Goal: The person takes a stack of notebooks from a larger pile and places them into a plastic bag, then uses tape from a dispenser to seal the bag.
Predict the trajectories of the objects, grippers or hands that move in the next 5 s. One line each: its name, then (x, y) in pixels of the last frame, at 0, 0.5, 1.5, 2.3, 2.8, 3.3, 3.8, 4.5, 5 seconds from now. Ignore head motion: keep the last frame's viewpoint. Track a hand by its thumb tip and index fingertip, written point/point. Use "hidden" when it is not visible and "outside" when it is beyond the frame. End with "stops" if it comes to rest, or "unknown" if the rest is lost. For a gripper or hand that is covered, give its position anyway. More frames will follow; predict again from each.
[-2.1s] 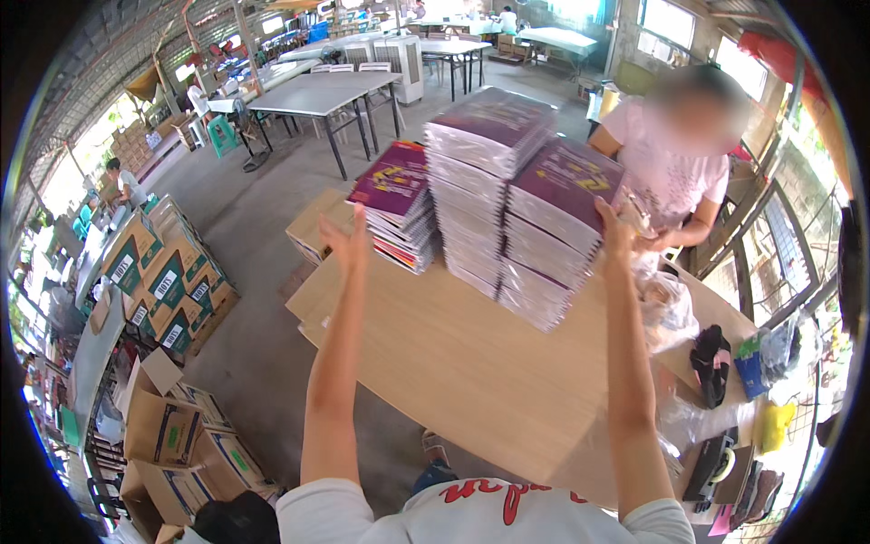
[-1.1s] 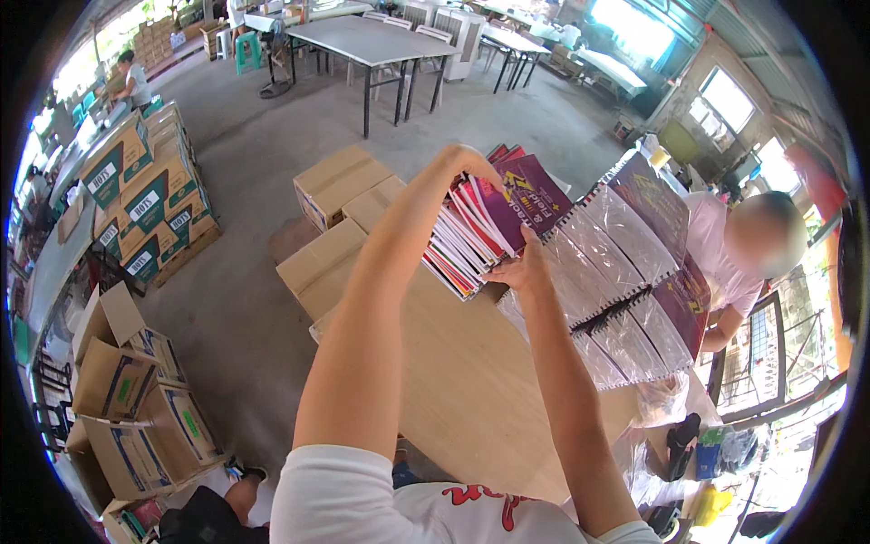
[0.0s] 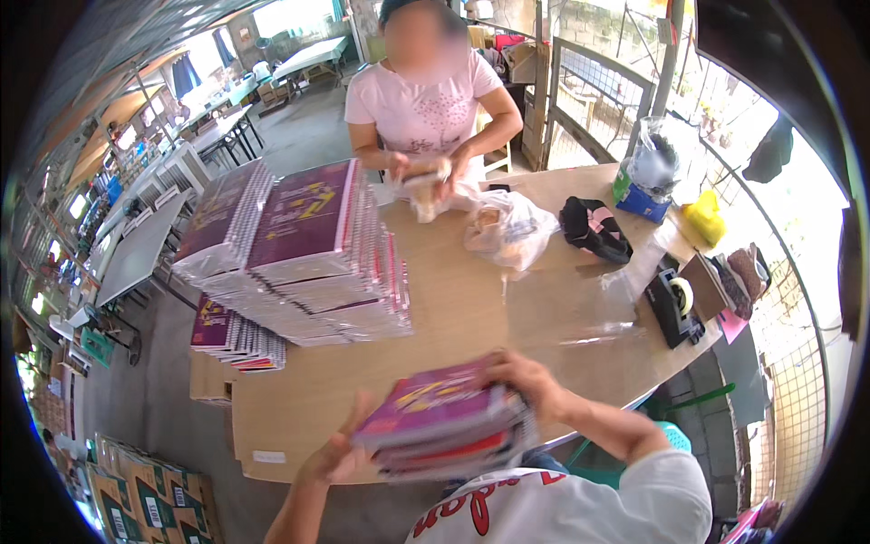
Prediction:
small stack of spiral notebooks: (442, 419) (604, 329) (602, 333) (584, 342) stops
clear plastic wrapping bag: (571, 316) (571, 316) (571, 316) (571, 316) (571, 316) (580, 339) (588, 338) (574, 348) (573, 347)
left hand: (356, 441)/(376, 402) (595, 360)/(563, 316) (592, 353)/(561, 332) (571, 369)/(574, 373) (588, 406)/(584, 405) (583, 401)/(579, 398) (574, 382)/(581, 370) (615, 404)/(617, 394) (575, 363)/(566, 336)
right hand: (499, 424)/(479, 376) (622, 353)/(623, 302) (619, 342)/(618, 330) (562, 325)/(568, 314) (583, 306)/(585, 294) (608, 407)/(608, 373) (620, 380)/(614, 353) (638, 313)/(639, 315) (641, 313)/(643, 315)

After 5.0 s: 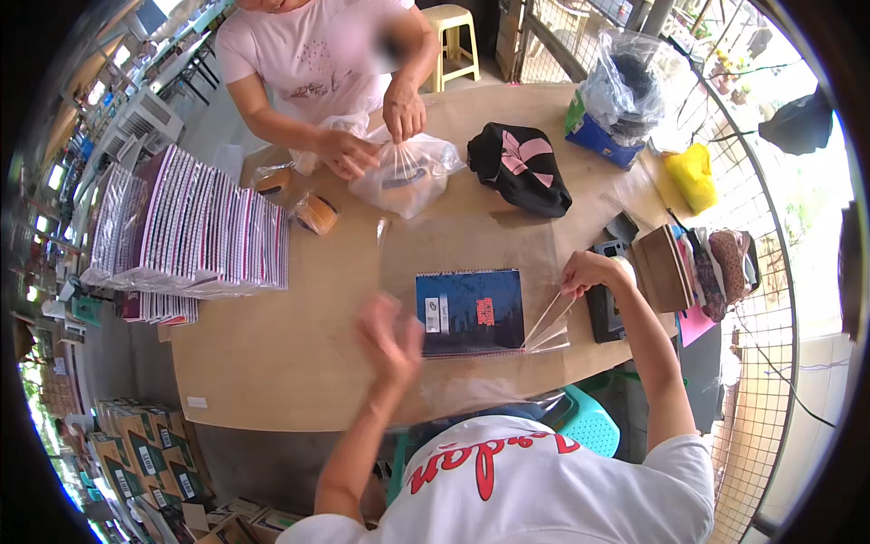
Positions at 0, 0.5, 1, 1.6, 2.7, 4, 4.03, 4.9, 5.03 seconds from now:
clear plastic wrapping bag: (473, 313) (465, 317) (453, 297) (456, 295) (469, 305) (473, 328) (475, 327) (471, 333) (486, 329)
left hand: (444, 350)/(432, 318) (494, 382)/(494, 343) (494, 377)/(495, 345) (470, 336)/(459, 308) (453, 291)/(451, 300) (492, 368)/(480, 324) (492, 366)/(478, 322) (410, 307)/(425, 299) (415, 336)/(423, 312)
right hand: (563, 289)/(567, 292) (448, 273)/(469, 275) (472, 223)/(470, 216) (464, 215)/(464, 209) (491, 314)/(480, 305) (480, 327)/(469, 318) (480, 328)/(470, 319) (465, 365)/(469, 318) (473, 363)/(480, 318)

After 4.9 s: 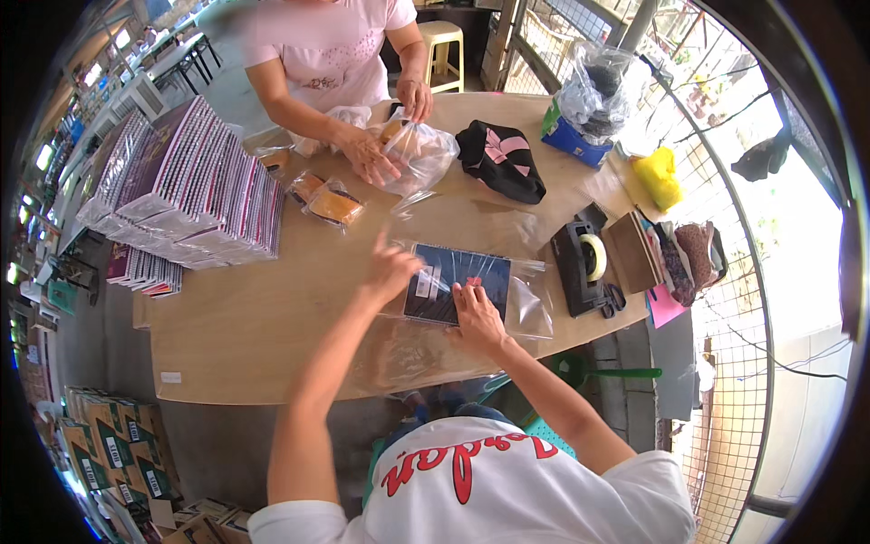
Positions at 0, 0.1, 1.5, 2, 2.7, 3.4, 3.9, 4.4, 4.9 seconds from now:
small stack of spiral notebooks: (458, 286) (468, 289) (467, 289) (458, 291) (477, 286) (487, 290) (484, 287) (472, 287) (482, 288)
clear plastic wrapping bag: (465, 288) (476, 290) (470, 289) (458, 291) (480, 280) (490, 290) (487, 290) (478, 301) (485, 297)
left hand: (405, 273)/(419, 268) (409, 297)/(418, 275) (449, 329)/(458, 294) (392, 317)/(382, 304) (472, 323)/(429, 287) (466, 336)/(472, 303) (447, 353)/(485, 302) (444, 353)/(489, 305) (453, 344)/(480, 295)
right hand: (453, 333)/(460, 286) (460, 332)/(469, 288) (468, 298)/(501, 265) (474, 296)/(496, 243) (492, 313)/(520, 264) (558, 253)/(561, 235) (530, 285)/(526, 277) (476, 289)/(479, 235) (480, 250)/(502, 203)

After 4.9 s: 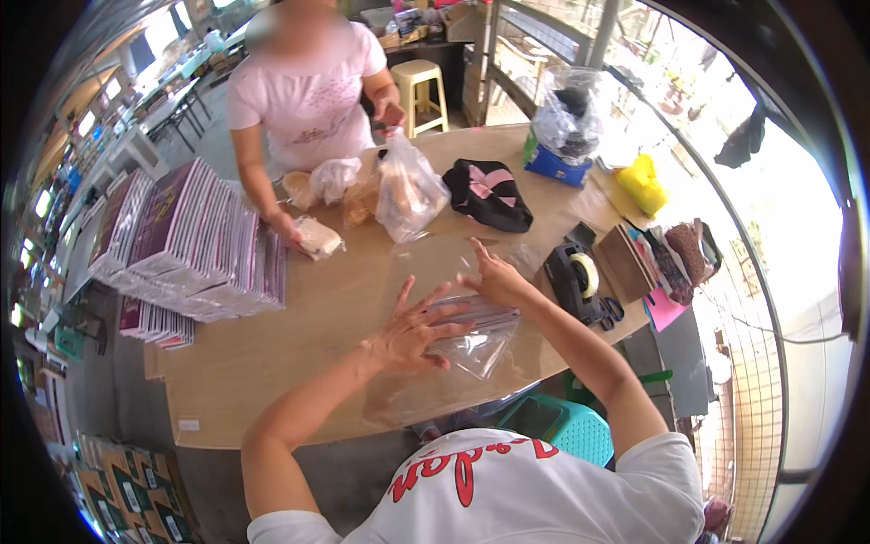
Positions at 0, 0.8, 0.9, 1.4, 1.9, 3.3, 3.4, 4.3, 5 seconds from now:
piece of clear tape: hidden (595, 318) (595, 337) (460, 312) hidden hidden hidden hidden hidden
left hand: (450, 376)/(467, 327) (440, 382)/(458, 331) (444, 380)/(465, 330) (446, 371)/(467, 329) (440, 334)/(420, 277) (470, 322)/(434, 276) (468, 323)/(441, 279) (460, 332)/(462, 315) (472, 343)/(478, 338)
right hand: (462, 284)/(476, 236) (593, 315)/(592, 322) (590, 333)/(586, 338) (460, 313)/(466, 237) (495, 341)/(506, 299) (488, 308)/(491, 297) (484, 305)/(483, 294) (492, 344)/(482, 337) (591, 302)/(593, 310)

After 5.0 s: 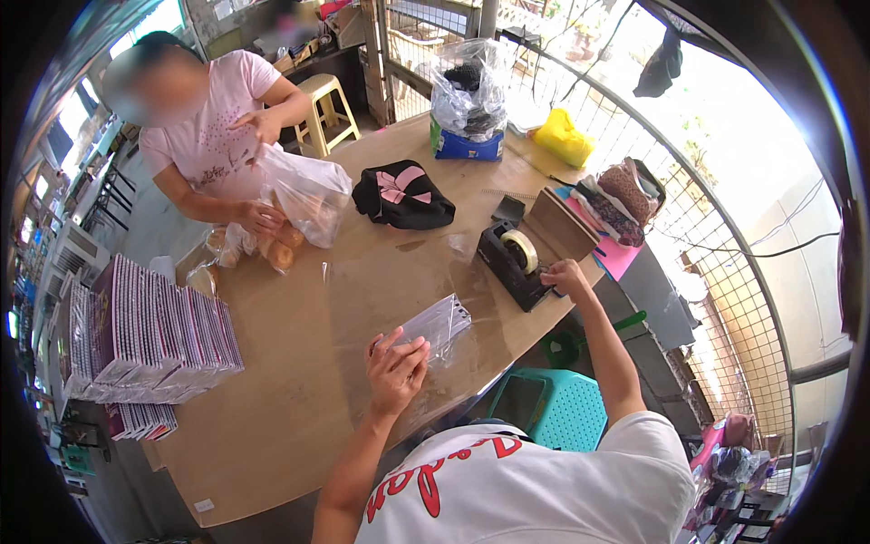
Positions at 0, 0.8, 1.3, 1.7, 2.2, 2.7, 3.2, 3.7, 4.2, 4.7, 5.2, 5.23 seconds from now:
small stack of spiral notebooks: (430, 330) (424, 329) (448, 322) (411, 340) (402, 346) (396, 345) (403, 344) (402, 342) (403, 346) (396, 346) (409, 341) (405, 338)
clear plastic wrapping bag: (431, 335) (425, 333) (455, 320) (415, 345) (402, 346) (396, 345) (405, 352) (405, 343) (408, 356) (399, 358) (413, 347) (408, 346)
piece of clear tape: (540, 272) (440, 345) hidden hidden hidden hidden hidden hidden hidden hidden hidden hidden
left hand: (425, 356)/(428, 351) (429, 359)/(427, 348) (442, 343)/(359, 281) (409, 369)/(356, 328) (378, 377)/(311, 312) (414, 366)/(352, 348) (407, 402)/(396, 352) (401, 410)/(402, 355) (395, 411)/(421, 358) (400, 406)/(394, 347) (396, 401)/(403, 351) (396, 402)/(402, 352)
right hand: (542, 276)/(547, 283) (439, 339)/(447, 355) (457, 359)/(429, 357) (446, 361)/(442, 315) (480, 346)/(474, 281) (436, 367)/(430, 323) (480, 338)/(445, 324) (456, 312)/(445, 311) (411, 341)/(408, 333) (402, 332)/(388, 250) (492, 355)/(485, 352) (511, 329)/(506, 325)

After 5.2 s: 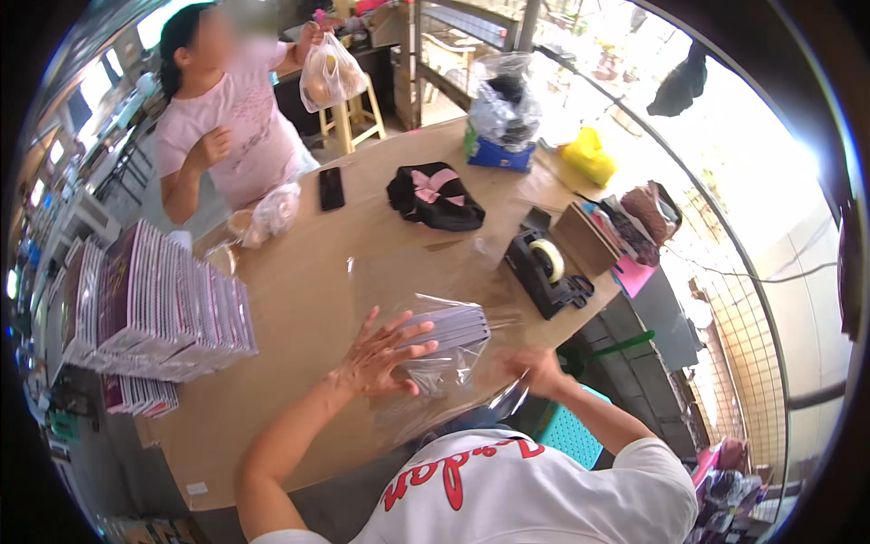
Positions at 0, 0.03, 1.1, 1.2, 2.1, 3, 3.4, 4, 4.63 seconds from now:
small stack of spiral notebooks: (443, 336) (439, 332) (427, 339) (428, 339) (438, 332) (438, 328) (444, 324) (444, 328) (454, 320)
clear plastic wrapping bag: (446, 341) (441, 341) (435, 355) (436, 355) (437, 327) (437, 323) (444, 322) (442, 331) (454, 322)
left hand: (422, 395)/(433, 346) (421, 396)/(432, 346) (412, 394)/(438, 345) (414, 391)/(440, 345) (419, 349)/(392, 305) (420, 325)/(408, 329) (421, 330)/(422, 323) (421, 332)/(417, 313) (438, 344)/(434, 301)
right hand: (515, 357)/(510, 354) (535, 333)/(531, 329) (439, 328)/(446, 251) (433, 326)/(432, 250) (463, 352)/(465, 324) (457, 315)/(461, 304) (464, 312)/(454, 292) (454, 358)/(444, 351) (564, 285)/(567, 292)

